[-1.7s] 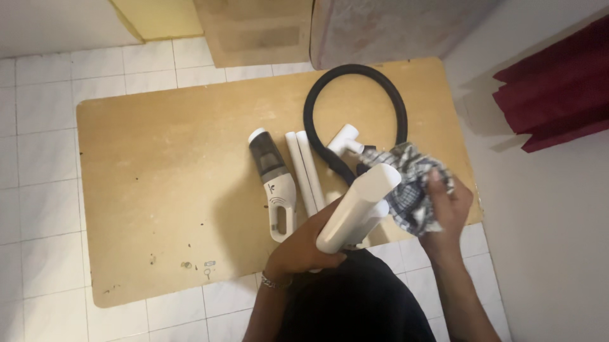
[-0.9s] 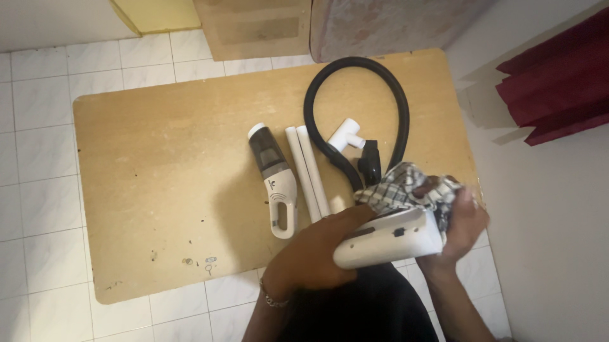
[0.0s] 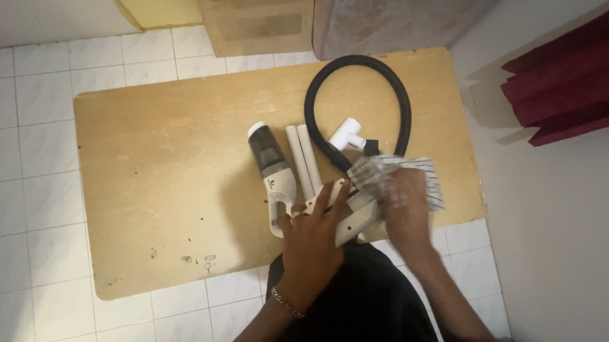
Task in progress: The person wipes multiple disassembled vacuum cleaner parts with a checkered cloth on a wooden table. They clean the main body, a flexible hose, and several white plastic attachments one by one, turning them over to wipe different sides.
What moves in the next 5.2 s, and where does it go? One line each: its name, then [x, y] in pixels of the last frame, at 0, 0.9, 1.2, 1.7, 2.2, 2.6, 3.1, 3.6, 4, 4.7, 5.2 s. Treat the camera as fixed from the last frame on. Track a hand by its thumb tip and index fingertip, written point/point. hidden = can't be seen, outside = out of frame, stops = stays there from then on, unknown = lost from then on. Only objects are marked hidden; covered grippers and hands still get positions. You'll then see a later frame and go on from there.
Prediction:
white vacuum floor nozzle: [354, 215] [348, 257] [353, 250] [345, 267] [357, 255] [348, 251] [318, 266] [346, 232] [344, 205] [296, 168] [307, 181]
checkered cloth: [400, 179] [379, 215] [390, 222] [382, 222] [352, 219] [382, 198] [350, 187] [353, 168] [361, 155] [320, 198] [395, 197]
left hand: [331, 235]/[343, 183] [331, 263]/[346, 215] [329, 268]/[346, 217] [338, 262]/[348, 221] [335, 259]/[367, 225] [334, 266]/[340, 207] [340, 232]/[340, 204] [350, 272]/[348, 219] [342, 219]/[339, 210] [282, 192]/[320, 171] [285, 184]/[314, 173]
right hand: [388, 191]/[389, 175] [372, 252]/[368, 237] [405, 228]/[404, 222] [352, 257]/[346, 233] [354, 215]/[366, 236] [359, 221]/[353, 219] [338, 250]/[323, 236] [384, 182]/[356, 163] [368, 185]/[367, 166] [332, 255]/[328, 230] [403, 209]/[396, 206]

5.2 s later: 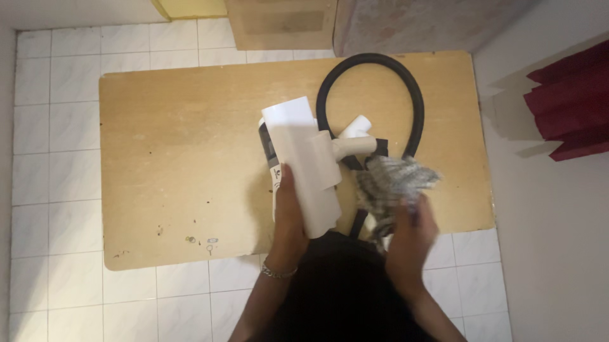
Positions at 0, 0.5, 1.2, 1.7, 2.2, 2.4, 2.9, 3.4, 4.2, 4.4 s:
white vacuum floor nozzle: [304, 166] [319, 167] [320, 164] [312, 162] [345, 157] [347, 158] [350, 171] [309, 150] [306, 147] [304, 149]
checkered cloth: [392, 188] [363, 176] [359, 183] [355, 201] [359, 229] [356, 233] [360, 237] [399, 167] [354, 147] [359, 153]
left hand: [282, 167]/[312, 160] [307, 175]/[328, 182] [306, 171]/[310, 158] [288, 165]/[308, 155] [330, 161]/[307, 125] [331, 158]/[320, 129] [347, 176]/[335, 153] [299, 153]/[303, 140] [318, 157]/[294, 143] [311, 161]/[305, 148]
right hand: [398, 201]/[392, 197] [349, 203]/[346, 201] [357, 201]/[348, 201] [364, 180]/[344, 187] [374, 180]/[352, 176] [374, 185]/[352, 179] [381, 190]/[360, 188] [395, 192]/[391, 181] [347, 178]/[352, 155] [336, 190]/[338, 177]

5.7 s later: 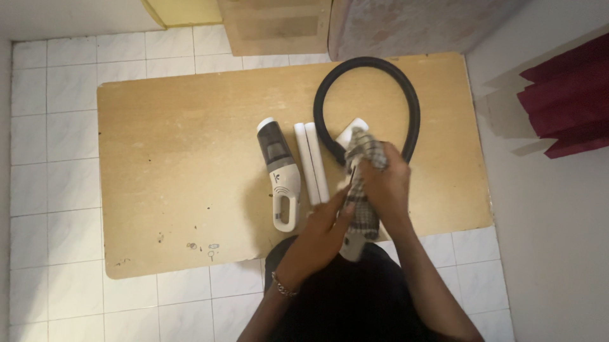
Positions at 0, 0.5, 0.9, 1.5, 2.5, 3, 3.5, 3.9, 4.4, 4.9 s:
white vacuum floor nozzle: [350, 204] [348, 175] [346, 189] [344, 208] [327, 156] [324, 188] [328, 180] [328, 185] [332, 180] [332, 163]
checkered cloth: [364, 181] [380, 166] [430, 130] [358, 166] [371, 181] [360, 167] [379, 172] [365, 165] [376, 158] [359, 172]
left hand: [350, 207]/[347, 185] [341, 226]/[327, 168] [330, 232]/[319, 175] [314, 232]/[325, 176] [288, 208]/[291, 165] [308, 200]/[318, 158] [318, 207]/[318, 164] [310, 205]/[320, 163] [315, 205]/[331, 170] [319, 203]/[332, 178]
right hand: [365, 160]/[367, 155] [404, 137]/[388, 140] [488, 130]/[457, 104] [382, 155]/[362, 146] [430, 181]/[402, 169] [342, 189]/[344, 173] [337, 201]/[333, 180] [350, 191]/[347, 181] [373, 174]/[381, 152] [338, 195]/[342, 173]

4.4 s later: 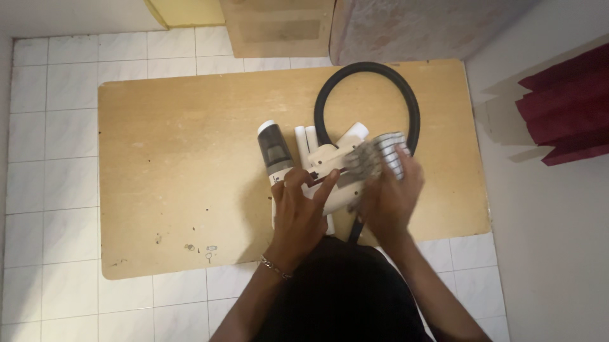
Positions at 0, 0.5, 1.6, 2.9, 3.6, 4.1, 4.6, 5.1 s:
white vacuum floor nozzle: [333, 181] [334, 164] [339, 168] [332, 179] [332, 174] [330, 223] [344, 247] [335, 202]
checkered cloth: [377, 159] [360, 173] [365, 166] [407, 161] [386, 200] [378, 204] [391, 261] [381, 253]
left hand: [315, 205]/[333, 171] [319, 203]/[334, 179] [328, 216]/[307, 163] [313, 212]/[332, 204] [327, 225]/[343, 221] [303, 234]/[328, 244] [315, 246]/[336, 265] [300, 195]/[303, 175]
right hand: [374, 175]/[382, 153] [339, 196]/[343, 174] [345, 207]/[332, 188] [354, 206]/[350, 190] [330, 217]/[325, 190] [398, 169]/[391, 194] [339, 195]/[327, 191] [361, 163]/[360, 182]

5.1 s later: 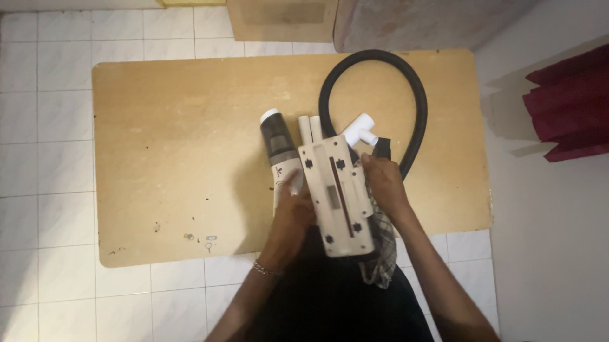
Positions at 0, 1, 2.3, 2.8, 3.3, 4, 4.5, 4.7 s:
white vacuum floor nozzle: [338, 196] [328, 234] [326, 207] [306, 166] [310, 173] [321, 193] [309, 183] [305, 175]
checkered cloth: [383, 249] [345, 196] [362, 202] [323, 227] [329, 238] [352, 199] [336, 195] [328, 217]
left hand: [303, 188]/[306, 168] [322, 177]/[353, 178] [284, 180]/[326, 180] [280, 167]/[311, 164] [282, 167]/[309, 159] [334, 207]/[319, 161] [320, 198]/[293, 159] [318, 198]/[305, 170]
right hand: [366, 157]/[364, 176] [370, 140]/[359, 141] [348, 135]/[352, 148] [324, 182]/[326, 154] [305, 194]/[322, 157] [347, 153]/[364, 127] [345, 149]/[331, 148] [337, 167]/[320, 160]

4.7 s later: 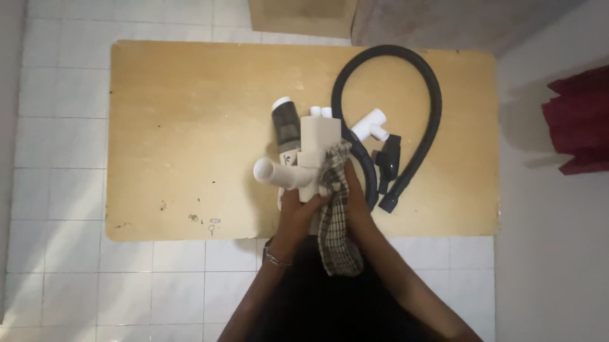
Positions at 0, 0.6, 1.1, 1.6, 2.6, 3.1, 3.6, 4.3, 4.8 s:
white vacuum floor nozzle: [316, 169] [347, 200] [347, 210] [339, 222] [327, 205] [288, 193] [271, 211] [308, 155] [308, 180]
checkered cloth: [336, 214] [348, 238] [355, 198] [345, 178] [362, 187] [380, 157] [526, 162] [337, 189] [326, 149]
left hand: [328, 193]/[316, 165] [356, 219]/[339, 169] [355, 233]/[342, 173] [354, 240]/[335, 182] [338, 245]/[312, 193] [269, 202]/[297, 187] [248, 206]/[284, 199] [306, 169]/[322, 161] [301, 171]/[312, 161]
right hand: [349, 164]/[331, 155] [335, 169]/[347, 154] [346, 166]/[355, 146] [346, 168]/[333, 145] [370, 136]/[361, 145] [447, 130]/[436, 132] outside [324, 210]/[348, 163] [316, 170]/[338, 122]

